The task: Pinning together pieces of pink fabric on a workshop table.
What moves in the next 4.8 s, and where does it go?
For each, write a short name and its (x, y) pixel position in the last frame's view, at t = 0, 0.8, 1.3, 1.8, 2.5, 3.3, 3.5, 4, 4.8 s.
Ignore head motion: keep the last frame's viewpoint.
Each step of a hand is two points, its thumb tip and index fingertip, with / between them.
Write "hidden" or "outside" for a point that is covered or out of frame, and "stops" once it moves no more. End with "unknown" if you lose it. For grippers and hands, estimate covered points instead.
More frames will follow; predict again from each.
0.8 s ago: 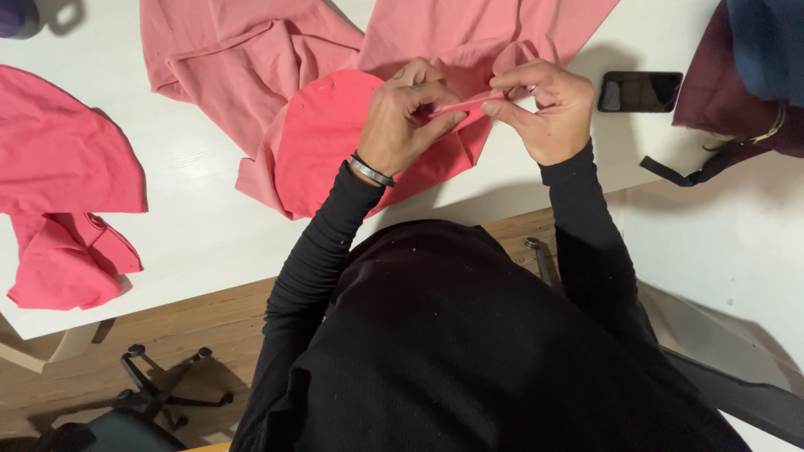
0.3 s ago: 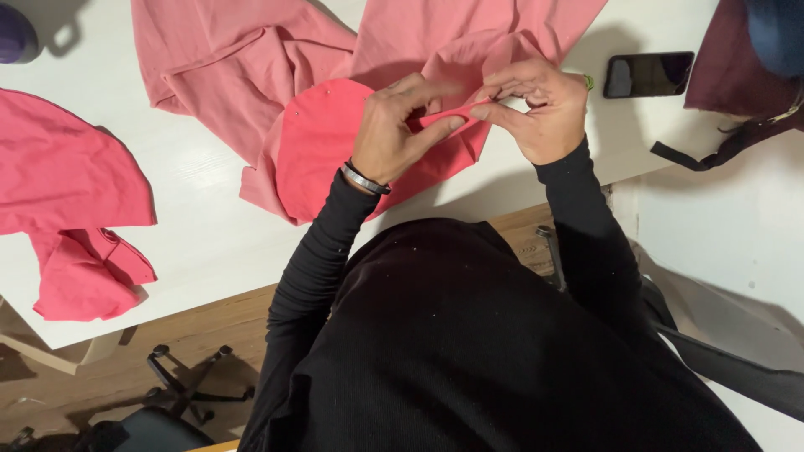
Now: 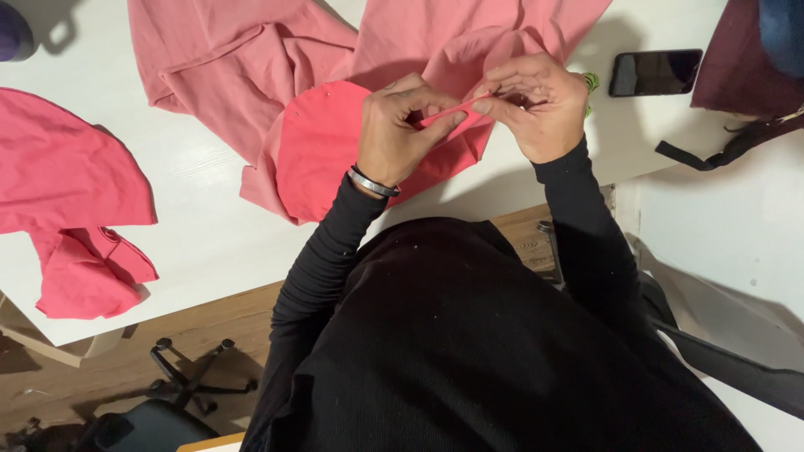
bright pink fabric piece: (342, 151) (422, 153) (436, 151) (427, 154) (423, 163) (432, 165) (432, 163) (422, 160) (407, 161)
large light pink garment: (389, 43) (410, 43) (428, 39) (413, 42) (411, 40) (415, 41) (414, 39) (410, 37) (397, 38)
left hand: (459, 117)/(455, 104) (432, 93)/(425, 90) (439, 92)/(432, 87) (436, 95)/(429, 91) (440, 92)/(428, 92) (448, 94)/(440, 84) (452, 95)/(444, 80) (448, 110)/(445, 92) (434, 116)/(432, 94)
right hand: (478, 103)/(495, 77) (621, 109)/(634, 99) (599, 107)/(609, 99) (594, 98)/(598, 99) (476, 95)/(483, 89) (463, 90)/(469, 87) (470, 87)/(476, 83) (469, 88)/(472, 90) (492, 92)/(492, 76)

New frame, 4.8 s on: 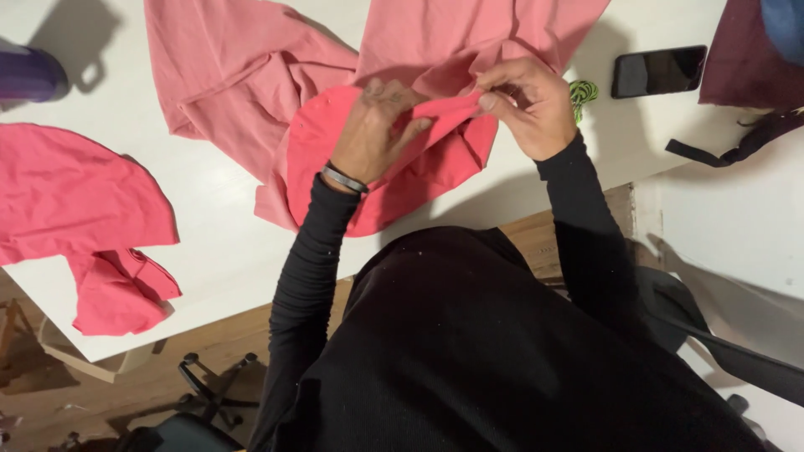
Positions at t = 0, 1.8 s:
right hand: (481, 99)/(481, 83) (594, 47)/(614, 6)

